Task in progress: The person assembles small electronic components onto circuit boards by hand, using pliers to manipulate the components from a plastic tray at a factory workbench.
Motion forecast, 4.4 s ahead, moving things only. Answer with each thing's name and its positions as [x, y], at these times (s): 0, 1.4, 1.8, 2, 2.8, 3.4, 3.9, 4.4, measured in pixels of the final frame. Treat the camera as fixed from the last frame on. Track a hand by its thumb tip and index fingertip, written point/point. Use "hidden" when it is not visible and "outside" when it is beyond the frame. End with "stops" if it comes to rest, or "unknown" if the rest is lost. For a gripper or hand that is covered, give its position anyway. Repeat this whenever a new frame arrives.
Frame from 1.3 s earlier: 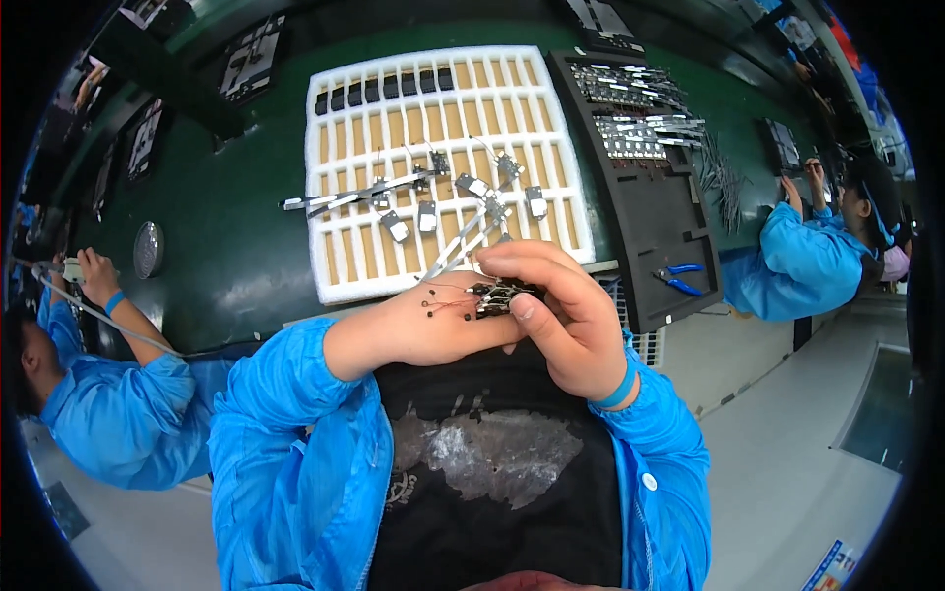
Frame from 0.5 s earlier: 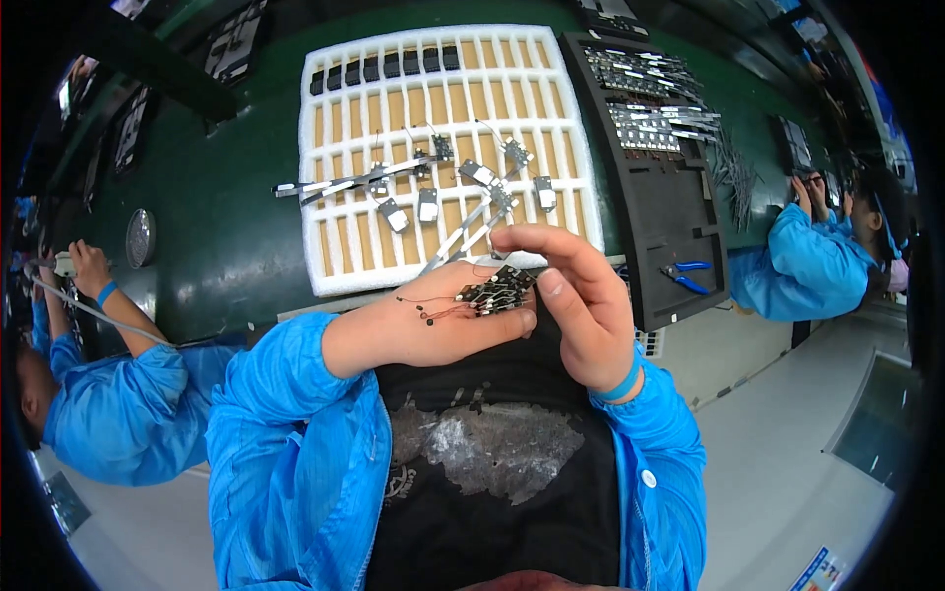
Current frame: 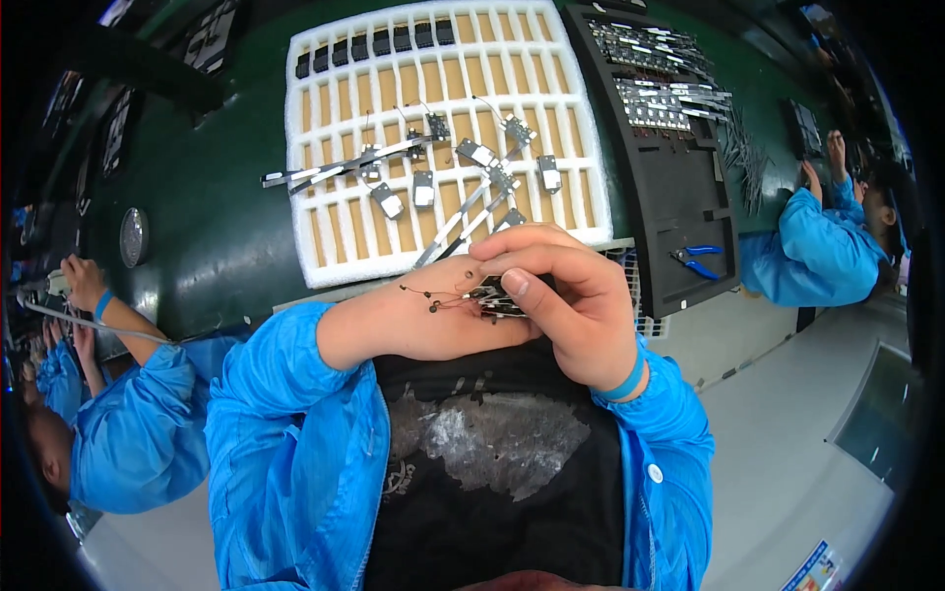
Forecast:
bunch of small circuit boards with flex cables: [496, 298] [443, 275] [425, 262] [415, 237] [350, 173] [240, 193] [247, 219] [245, 233]
left hand: [533, 327]/[540, 305] [490, 307]/[496, 286] [471, 289]/[462, 288] [469, 286]/[452, 282] [372, 197]/[402, 239] [252, 191]/[288, 222] [263, 215]/[301, 240] [261, 229]/[300, 252]
right hand: [516, 280]/[492, 268] [474, 299]/[441, 259] [423, 297]/[398, 247] [416, 260]/[407, 215] [465, 131]/[453, 84] [536, 150]/[513, 135] [530, 178]/[497, 161] [532, 186]/[512, 180]

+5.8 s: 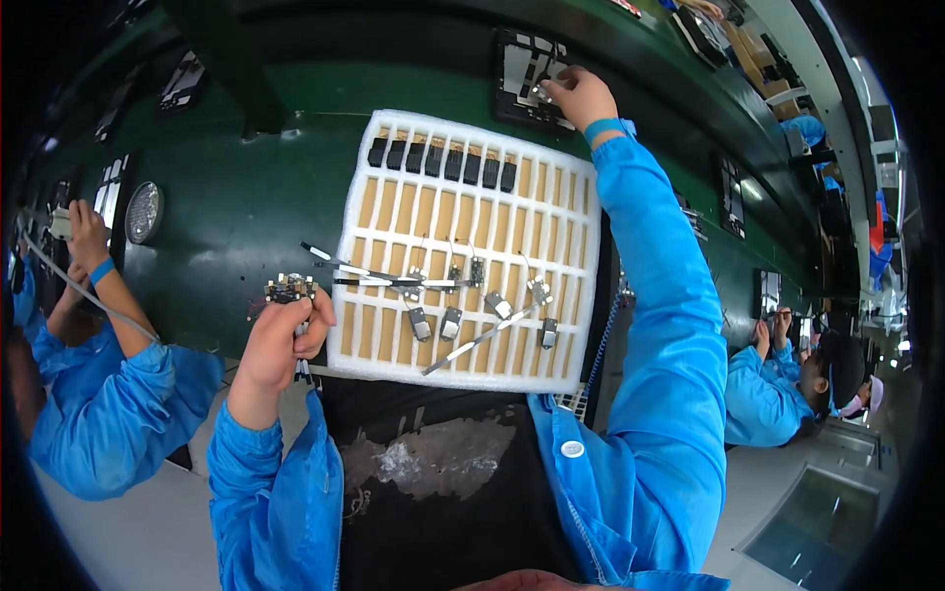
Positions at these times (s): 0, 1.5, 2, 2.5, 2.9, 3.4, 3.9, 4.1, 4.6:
bunch of small circuit boards with flex cables: [289, 290] [313, 292] [304, 289] [317, 289] [312, 290] [310, 293] [323, 307] [341, 304] [378, 305]
circuit board with flex cable and attached speaker: [542, 92] [380, 86] stops
small black speaker module: [508, 176] hidden hidden hidden hidden [471, 143] [497, 147] [480, 161] hidden
left hand: [307, 295]/[328, 317] [328, 302]/[347, 324] [323, 299]/[341, 322] [335, 301]/[355, 325] [328, 300]/[348, 323] [325, 304]/[344, 327] [329, 314]/[365, 327] [343, 312]/[381, 327] [390, 324]/[418, 340]
right hand: [551, 88]/[562, 80] [525, 186]/[515, 172] [524, 182]/[512, 166] [533, 186]/[522, 173] [526, 176]/[518, 162] [474, 134]/[481, 127] [489, 151]/[502, 137] [483, 163]/[485, 142] [482, 172]/[479, 158]

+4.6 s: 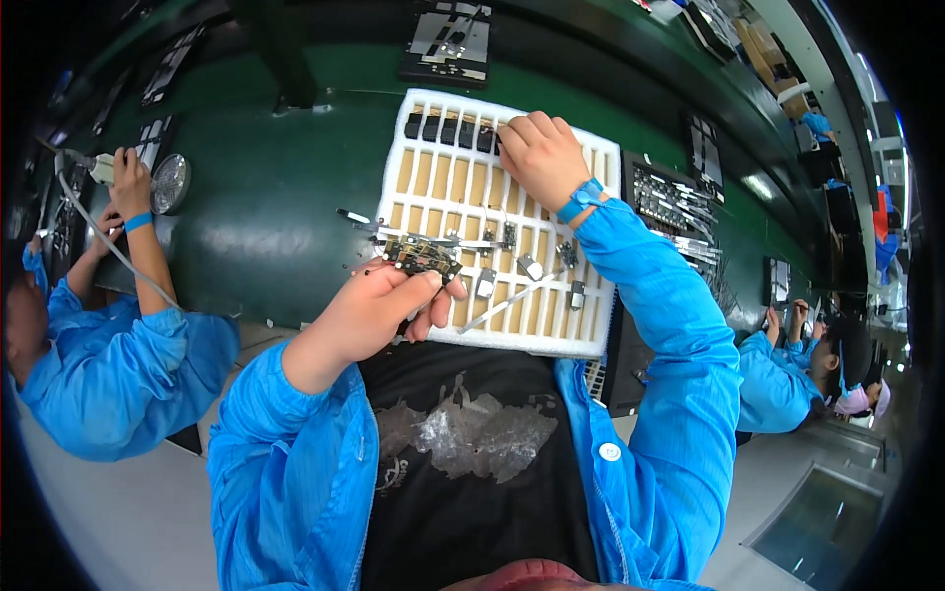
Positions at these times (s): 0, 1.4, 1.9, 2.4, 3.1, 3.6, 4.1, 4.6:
bunch of small circuit boards with flex cables: [421, 259] [429, 270] [470, 270] [469, 265] [475, 262] [482, 266] [475, 269] [468, 265]
small black speaker module: hidden [512, 143] [563, 263] [555, 309] [552, 295] [550, 290] hidden hidden
left hand: [433, 275]/[458, 293] [442, 286]/[469, 299] [488, 290]/[508, 289] [494, 287]/[503, 286] [506, 283]/[507, 271] [513, 283]/[512, 260] [506, 282]/[501, 268] [499, 287]/[495, 261]
right hand: [510, 150]/[507, 136] [525, 152]/[524, 138] [551, 260]/[552, 246] [542, 306]/[539, 305] [530, 290]/[534, 291] [531, 288]/[534, 285] [530, 291]/[535, 285] [524, 300]/[534, 291]

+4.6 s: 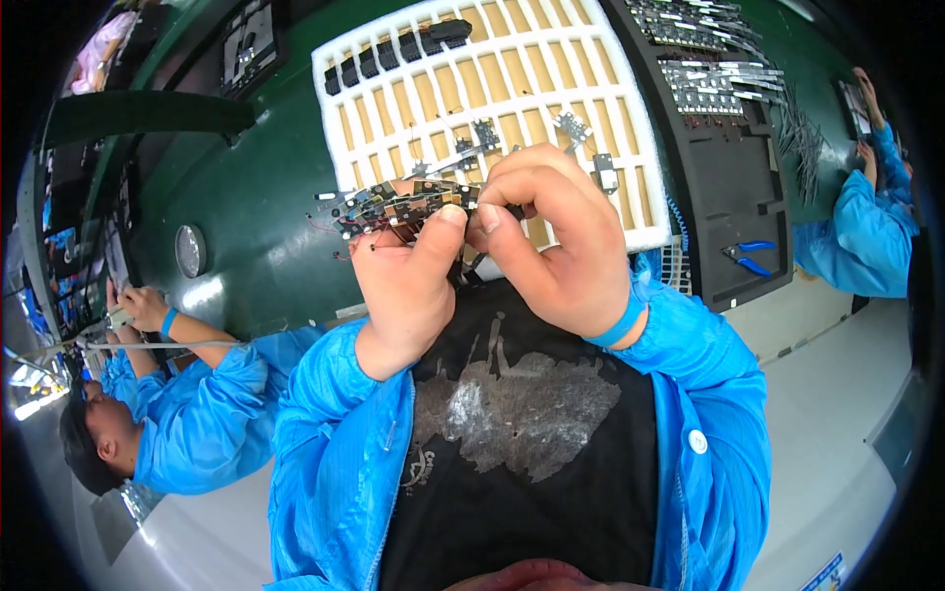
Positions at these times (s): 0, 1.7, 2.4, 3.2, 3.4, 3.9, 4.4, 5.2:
bunch of small circuit boards with flex cables: [403, 207] [407, 220] [405, 224] [432, 244] [429, 248] [433, 246] [327, 237] [303, 258]
small black speaker module: hidden hidden hidden hidden hidden hidden [592, 140] outside
small circuit board with flex cable: [449, 197] [452, 233] [449, 217] [450, 246] [453, 229] [488, 257] [555, 70] outside
left hand: [452, 216]/[443, 184] [448, 234]/[454, 212] [464, 257]/[460, 217] [476, 288]/[477, 240] [477, 289]/[476, 239] [482, 289]/[479, 246] [386, 259]/[375, 242] [339, 260]/[341, 261]
right hand: [492, 218]/[497, 203] [500, 232]/[514, 229] [511, 221]/[529, 220] [521, 232]/[529, 234] [527, 225]/[538, 227] [560, 241]/[558, 239] [612, 71]/[601, 93] outside

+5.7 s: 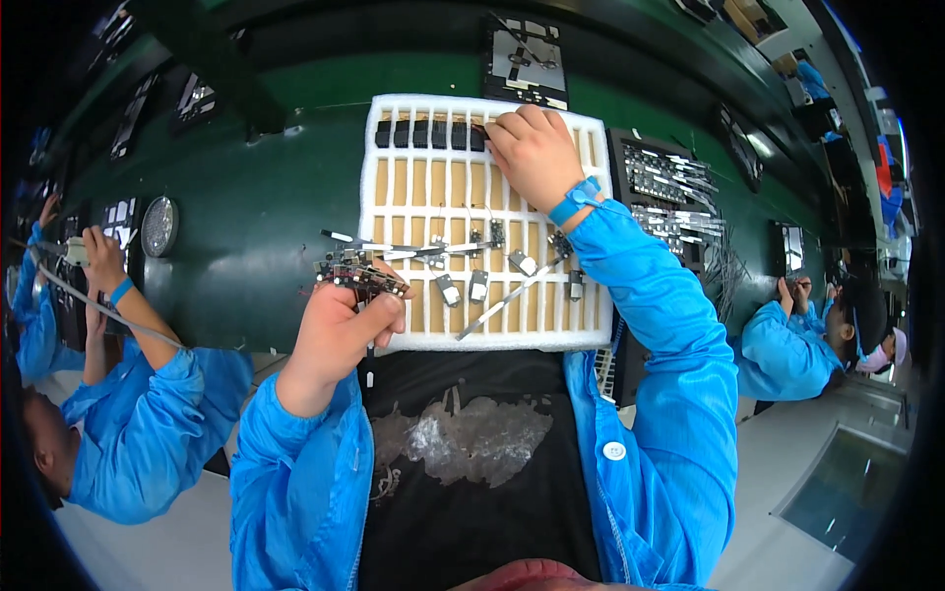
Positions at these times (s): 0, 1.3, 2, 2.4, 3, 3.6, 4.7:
bunch of small circuit boards with flex cables: [359, 276] [417, 250] [440, 259] [439, 262] [440, 265] [440, 269] [451, 265]
small black speaker module: hidden [533, 268] [535, 290] [535, 292] [532, 290] [521, 294] [539, 294]
small circuit board with flex cable: hidden [454, 257] [478, 261] [478, 263] [477, 264] [476, 268] [486, 271]
left hand: [396, 290]/[398, 292] [457, 264]/[470, 268] [477, 268]/[490, 265] [477, 270]/[485, 258] [480, 275]/[479, 261] [477, 280]/[481, 260] [493, 284]/[489, 270]
right hand: [498, 144]/[495, 132] [510, 269]/[508, 254] [503, 286]/[517, 279] [505, 284]/[515, 276] [506, 285]/[513, 277] [500, 292]/[509, 280] [517, 294]/[523, 283]

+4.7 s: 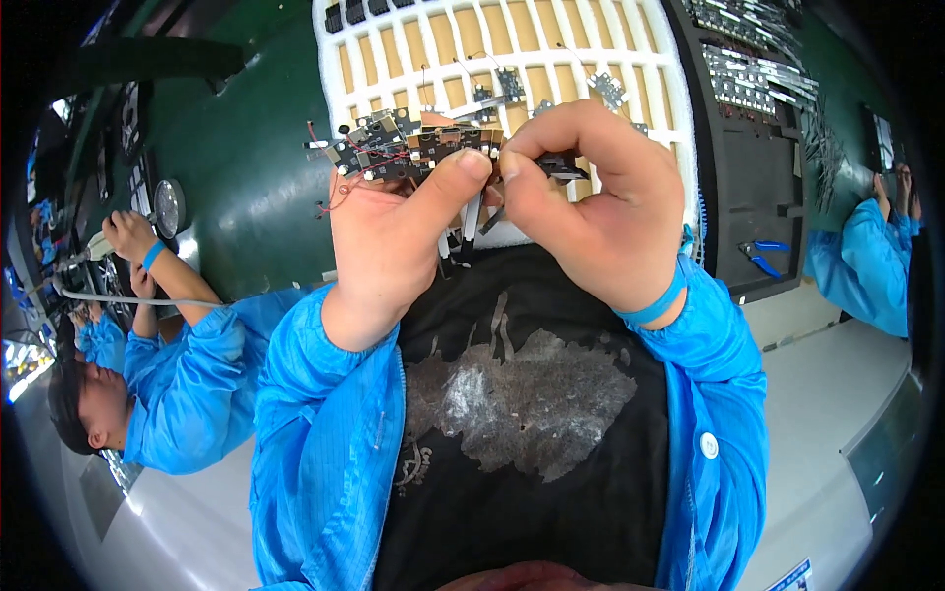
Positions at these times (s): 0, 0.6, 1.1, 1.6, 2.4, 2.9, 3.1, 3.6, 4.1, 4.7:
bunch of small circuit boards with flex cables: [406, 149] [405, 154] [423, 166] [418, 164] [210, 209] [227, 214] [234, 211] [260, 194] [270, 195] [282, 189]
small black speaker module: [558, 167] [546, 165] [555, 190] [564, 216] outside hidden hidden hidden hidden hidden
small circuit board with flex cable: [462, 145] [420, 207] [465, 226] [654, 209] hidden outside outside hidden hidden hidden
left hand: [478, 161]/[471, 141] [470, 170]/[477, 149] [482, 191]/[485, 163] [486, 196]/[489, 179] [215, 200]/[233, 193] [239, 202]/[265, 198] [245, 197]/[273, 195] [277, 189]/[304, 187] [303, 189]/[326, 191] [314, 187]/[347, 183]
right hand: [522, 170]/[526, 152] [525, 170]/[527, 164] [525, 194]/[531, 189] [564, 168]/[579, 180] unknown

